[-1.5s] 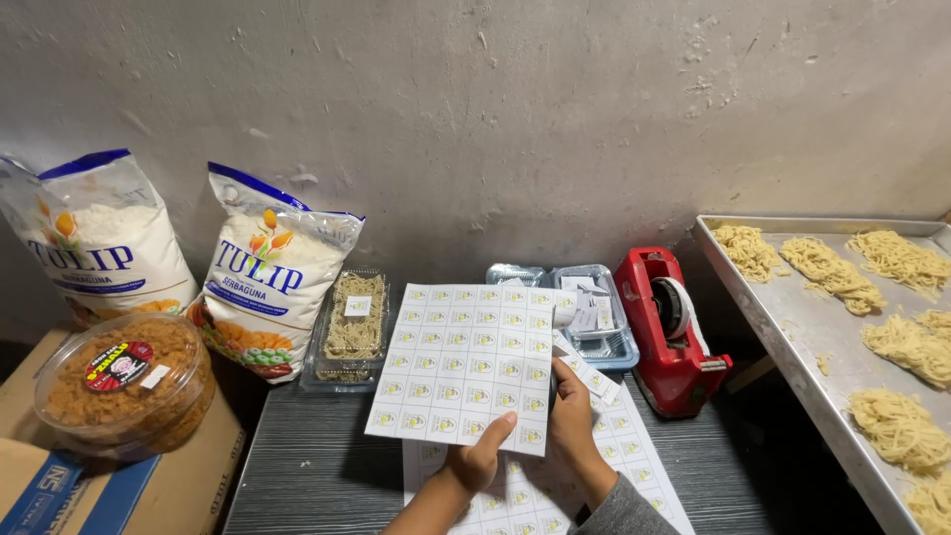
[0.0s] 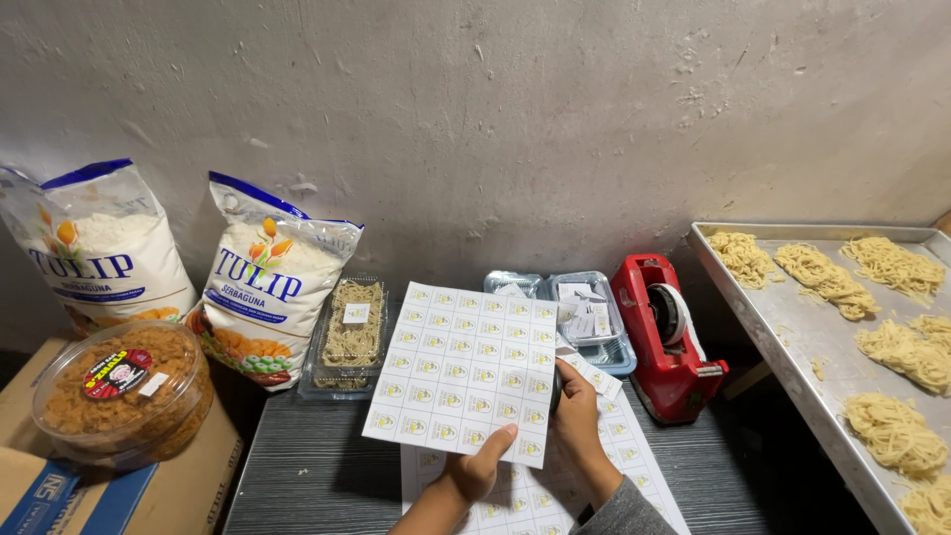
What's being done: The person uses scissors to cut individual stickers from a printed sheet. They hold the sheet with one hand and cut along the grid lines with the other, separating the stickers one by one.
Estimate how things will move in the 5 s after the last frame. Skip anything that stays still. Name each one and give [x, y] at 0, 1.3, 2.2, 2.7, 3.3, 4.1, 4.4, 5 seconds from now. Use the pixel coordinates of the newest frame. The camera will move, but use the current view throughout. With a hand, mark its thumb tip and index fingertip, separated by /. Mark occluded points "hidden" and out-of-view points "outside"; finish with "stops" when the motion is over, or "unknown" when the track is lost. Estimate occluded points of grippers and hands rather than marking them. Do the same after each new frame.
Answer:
printed sticker sheet: [465, 372] [463, 350] [469, 370] [466, 367] [461, 351] [390, 314] [412, 324] [414, 326]
black-handled scissors: [556, 383] [558, 365] [565, 372] [567, 364] [560, 367] [490, 426] [499, 418] [501, 417]
left hand: [513, 427]/[514, 381] [486, 417]/[501, 383] [501, 429]/[502, 385] [503, 429]/[505, 386] [490, 376]/[481, 351] [447, 350]/[453, 350] [474, 369]/[471, 349] [474, 370]/[464, 344]
right hand: [537, 375]/[530, 363] [542, 368]/[535, 340] [550, 363]/[541, 347] [555, 359]/[542, 357] [534, 375]/[540, 348] [473, 452]/[463, 407] [480, 432]/[470, 397] [481, 433]/[468, 400]

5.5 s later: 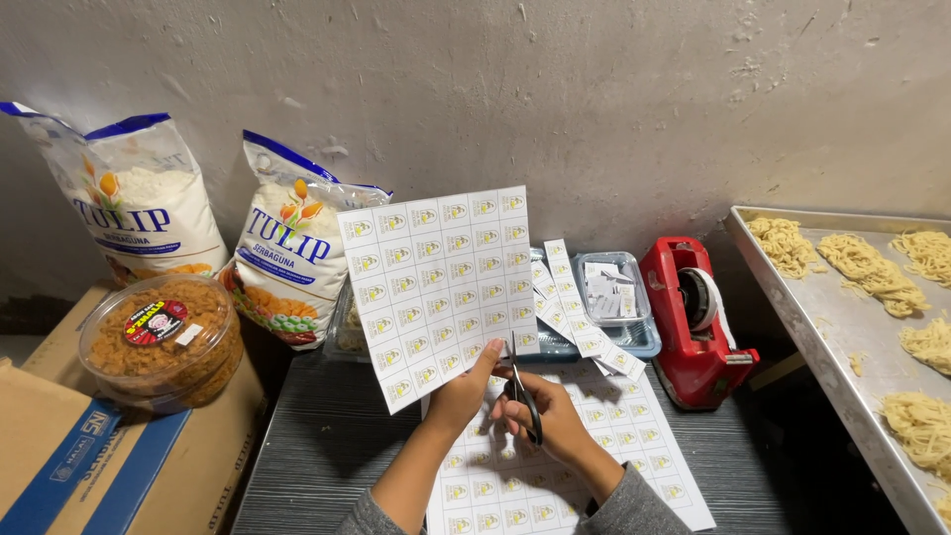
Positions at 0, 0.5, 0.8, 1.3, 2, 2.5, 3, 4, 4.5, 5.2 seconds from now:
printed sticker sheet: [440, 296] [435, 294] [433, 294] [434, 297] [447, 300] [451, 302] [456, 304] [474, 306] stops
black-handled scissors: [522, 391] [521, 388] [520, 387] [521, 386] [525, 383] [528, 382] [532, 380] [539, 375] stops
left hand: [498, 342]/[489, 319] [496, 342]/[497, 344] [496, 341]/[494, 333] [499, 343]/[497, 334] [506, 349]/[498, 316] [510, 353]/[509, 333] [514, 353]/[507, 321] [523, 362]/[529, 349] [523, 363]/[528, 386] [515, 354]/[507, 319]
right hand: [503, 403]/[490, 370] [501, 401]/[493, 378] [502, 398]/[494, 381] [501, 395]/[496, 382] [505, 394]/[501, 379] [507, 391]/[503, 383] [511, 386]/[520, 398] [518, 379]/[526, 393] [520, 376]/[527, 390] [519, 384]/[517, 364]

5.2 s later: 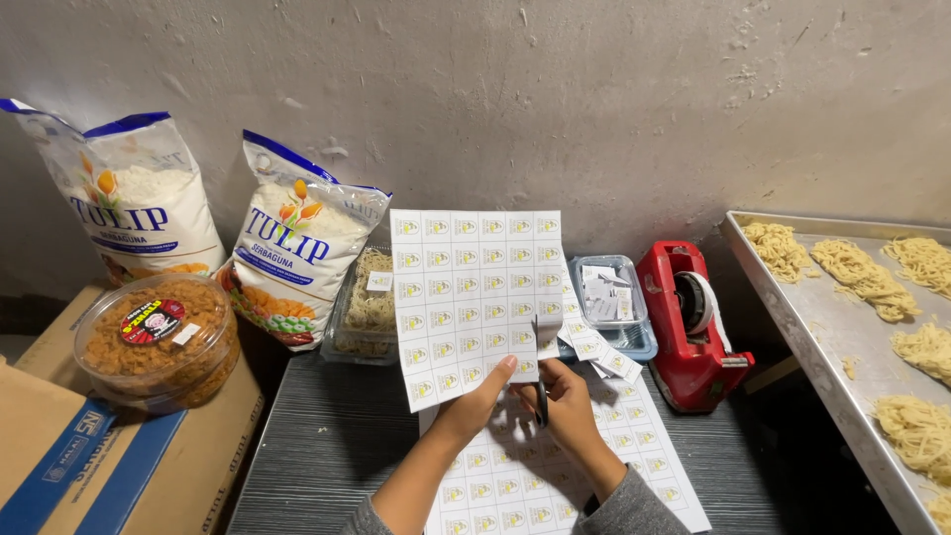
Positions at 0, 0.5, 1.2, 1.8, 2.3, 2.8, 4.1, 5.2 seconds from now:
printed sticker sheet: [477, 303] [488, 302] [487, 303] [487, 302] [486, 303] [488, 303] [499, 308] [506, 312]
black-handled scissors: [539, 377] [544, 372] [549, 373] [549, 374] [549, 373] [552, 376] [558, 370] [564, 369]
left hand: [515, 356]/[507, 321] [522, 366]/[521, 339] [519, 362]/[516, 328] [519, 358]/[512, 336] [521, 359]/[521, 333] [523, 362]/[520, 335] [530, 368]/[528, 349] [535, 375]/[535, 352]
right hand: [518, 386]/[516, 366] [520, 378]/[564, 331] [518, 382]/[544, 339] [525, 376]/[550, 333] [525, 376]/[553, 332] [526, 377]/[564, 330] [530, 371]/[571, 327] [537, 369]/[587, 323]

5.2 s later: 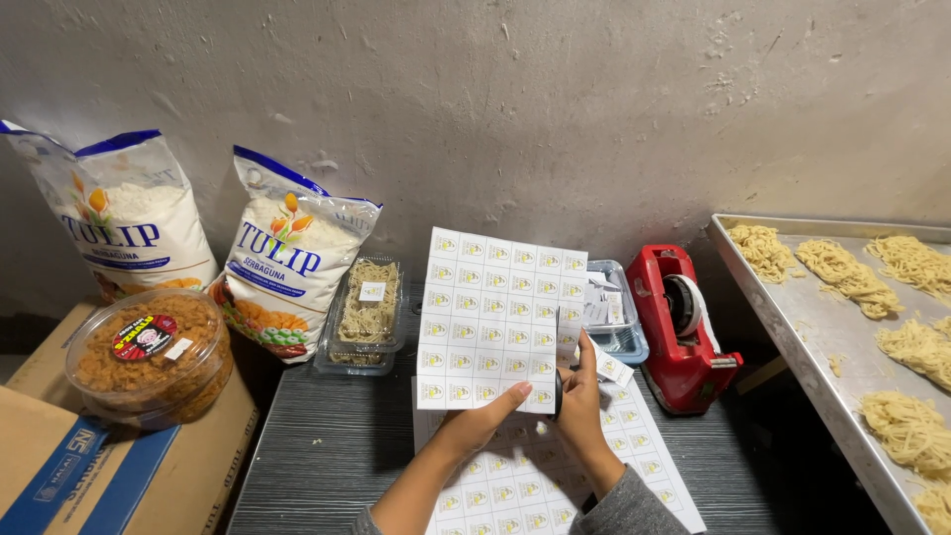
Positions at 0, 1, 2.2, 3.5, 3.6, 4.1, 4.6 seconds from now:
printed sticker sheet: [499, 321] [506, 327] [511, 332] [514, 333] stops
black-handled scissors: [559, 376] [566, 381] [570, 382] [574, 379] stops
left hand: [529, 382]/[529, 359] [535, 389]/[532, 361] [539, 399]/[539, 365] [540, 401]/[539, 373] [541, 404]/[539, 373] [540, 404]/[538, 371] [543, 408]/[543, 378]
right hand: [532, 376]/[581, 330] [536, 374]/[579, 326] [545, 368]/[580, 326] [549, 361]/[584, 322] [552, 360]/[588, 321] stops

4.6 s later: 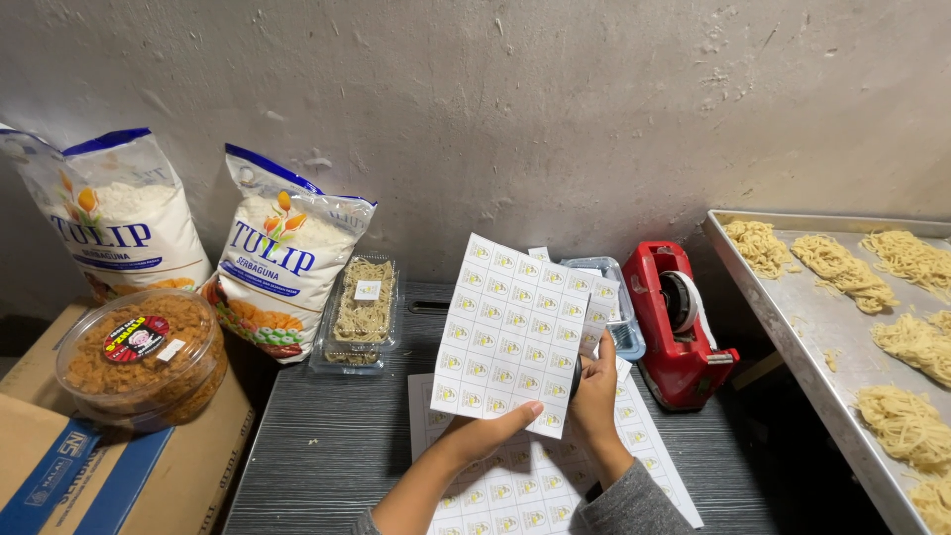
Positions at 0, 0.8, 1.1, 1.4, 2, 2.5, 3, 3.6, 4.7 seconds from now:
printed sticker sheet: [514, 334] [519, 338] [518, 337] [518, 339] [520, 339] [522, 341] [522, 342] [445, 299] [482, 321]
black-handled scissors: [576, 374] [582, 373] [583, 372] [584, 370] [585, 367] [589, 367] [592, 360] [603, 341] [560, 375]
cut sticker strip: hidden hidden hidden hidden hidden hidden [616, 312] [497, 406] [497, 406]
left hand: [540, 405]/[539, 375] [544, 410]/[547, 380] [543, 411]/[540, 379] [543, 412]/[543, 383] [541, 414]/[541, 381] [541, 414]/[539, 380] [541, 415]/[541, 383] [489, 351]/[469, 370] [483, 350]/[512, 353]
right hand: [552, 353]/[589, 317] [558, 351]/[590, 317] [561, 348]/[591, 316] [561, 350]/[605, 315] [563, 350]/[611, 317] [566, 348]/[617, 317] [569, 349]/[623, 324] [577, 337]/[581, 335] [531, 370]/[522, 375]

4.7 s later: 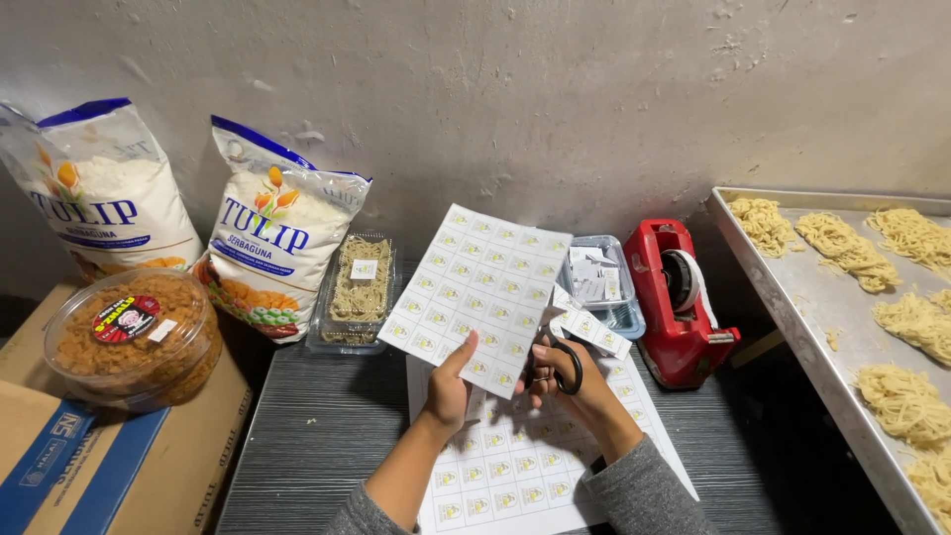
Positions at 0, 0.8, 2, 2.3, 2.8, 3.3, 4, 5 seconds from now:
printed sticker sheet: [478, 299] [425, 282] [420, 291] [420, 292] [417, 290] [457, 298] [483, 292] [520, 365]
black-handled scissors: [557, 354] [555, 339] [636, 324] [635, 321] [556, 363] [550, 346] [582, 339] [633, 266]
cut sticker strip: [475, 403] [475, 403] [565, 294] [550, 297] [550, 297] [550, 297] hidden hidden
left hand: [479, 328]/[509, 332] [456, 303]/[453, 294] [459, 310]/[457, 325] [481, 346]/[457, 342] [440, 319]/[470, 347] [489, 345]/[486, 365] [512, 350]/[504, 323] [567, 281]/[550, 273]
right hand: [528, 348]/[519, 354] [529, 341]/[525, 320] [604, 314]/[626, 305] [609, 309]/[634, 301] [528, 370]/[536, 346] [528, 349]/[532, 346] [544, 343]/[563, 327] [587, 278]/[600, 243]

